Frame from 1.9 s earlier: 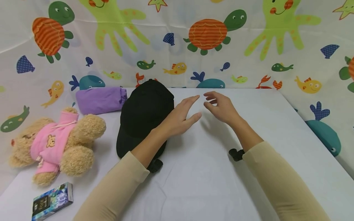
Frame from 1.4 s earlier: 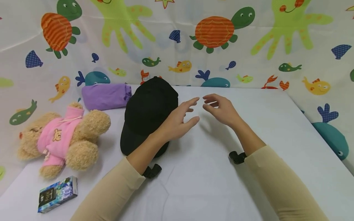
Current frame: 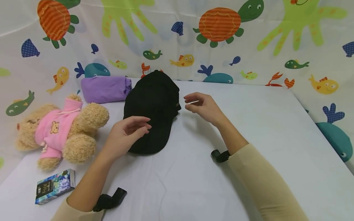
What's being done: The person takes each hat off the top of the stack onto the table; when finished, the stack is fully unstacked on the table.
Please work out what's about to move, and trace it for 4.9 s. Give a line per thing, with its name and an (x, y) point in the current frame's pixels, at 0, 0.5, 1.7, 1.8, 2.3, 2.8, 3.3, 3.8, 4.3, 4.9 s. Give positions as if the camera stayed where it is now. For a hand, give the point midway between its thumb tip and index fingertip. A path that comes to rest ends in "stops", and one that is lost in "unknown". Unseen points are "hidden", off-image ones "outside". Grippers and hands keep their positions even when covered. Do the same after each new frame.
plain black baseball cap: (150, 113) (150, 113) (149, 117) (150, 117) (151, 115) (154, 112) (158, 108) (163, 108) (171, 108) (183, 103)
left hand: (144, 126) (128, 124) (125, 130) (126, 130) (126, 128) (128, 125) (131, 123) (135, 122) (141, 123) (152, 117)
right hand: (182, 102) (174, 103) (171, 106) (171, 106) (172, 102) (174, 96) (180, 91) (185, 90) (192, 87) (204, 82)

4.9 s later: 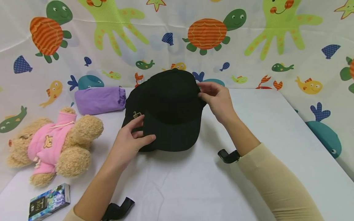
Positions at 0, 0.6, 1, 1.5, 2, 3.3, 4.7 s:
plain black baseball cap: (173, 110) (187, 105) (195, 105) (211, 104) (221, 106) (239, 107) (253, 101)
left hand: (146, 124) (161, 119) (170, 118) (188, 116) (199, 118) (218, 120) (237, 115)
right hand: (195, 88) (209, 86) (218, 86) (235, 86) (244, 89) (261, 91) (273, 81)

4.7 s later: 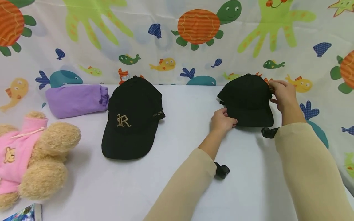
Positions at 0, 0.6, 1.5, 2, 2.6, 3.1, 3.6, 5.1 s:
plain black baseball cap: (246, 100) (252, 99) (251, 98) (253, 97) (256, 96) (256, 97) (260, 99) (260, 99)
left hand: (229, 115) (238, 115) (239, 118) (236, 118) (226, 123) (212, 127) (204, 127) (183, 127)
right hand: (266, 79) (262, 78) (258, 84) (262, 83) (263, 83) (261, 85) (251, 85) (202, 94)

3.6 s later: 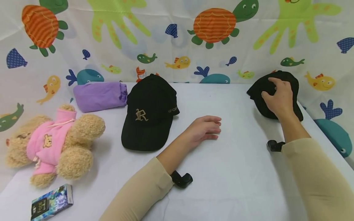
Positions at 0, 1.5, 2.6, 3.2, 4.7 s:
left hand: (218, 124) (197, 123) (184, 122) (171, 124) (123, 124)
right hand: (267, 83) (217, 92) (201, 97) (190, 98) (168, 98)

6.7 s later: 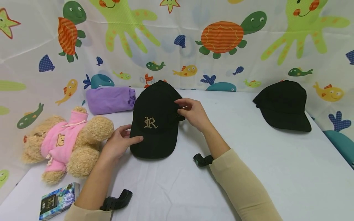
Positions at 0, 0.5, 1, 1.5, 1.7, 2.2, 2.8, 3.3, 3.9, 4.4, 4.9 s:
black cap with gold R: (155, 120) (157, 122) (158, 122) (158, 122) (159, 122) (164, 121) (173, 121) (185, 119) (194, 119) (202, 118) (210, 117)
left hand: (133, 131) (135, 130) (135, 131) (136, 131) (137, 130) (143, 129) (150, 128) (162, 126) (170, 127) (178, 128) (188, 128)
right hand: (174, 106) (174, 106) (175, 104) (177, 103) (179, 102) (185, 100) (194, 98) (206, 96) (215, 97) (223, 96) (231, 96)

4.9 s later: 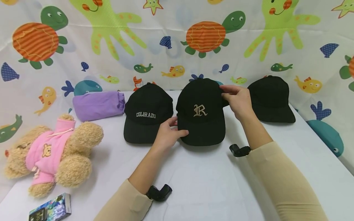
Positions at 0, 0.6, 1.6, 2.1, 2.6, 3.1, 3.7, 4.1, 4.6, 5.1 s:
black cap with gold R: (201, 112) (209, 111) (221, 107) (226, 104) (228, 100) (230, 99) (232, 96) (231, 94) stops
left hand: (181, 124) (190, 124) (202, 118) (207, 115) (210, 112) (212, 111) (217, 110) (220, 107) (215, 109) (209, 108)
right hand: (219, 90) (228, 91) (240, 89) (246, 85) (241, 81) (241, 80) (240, 79) (233, 83) (231, 85) (236, 87)

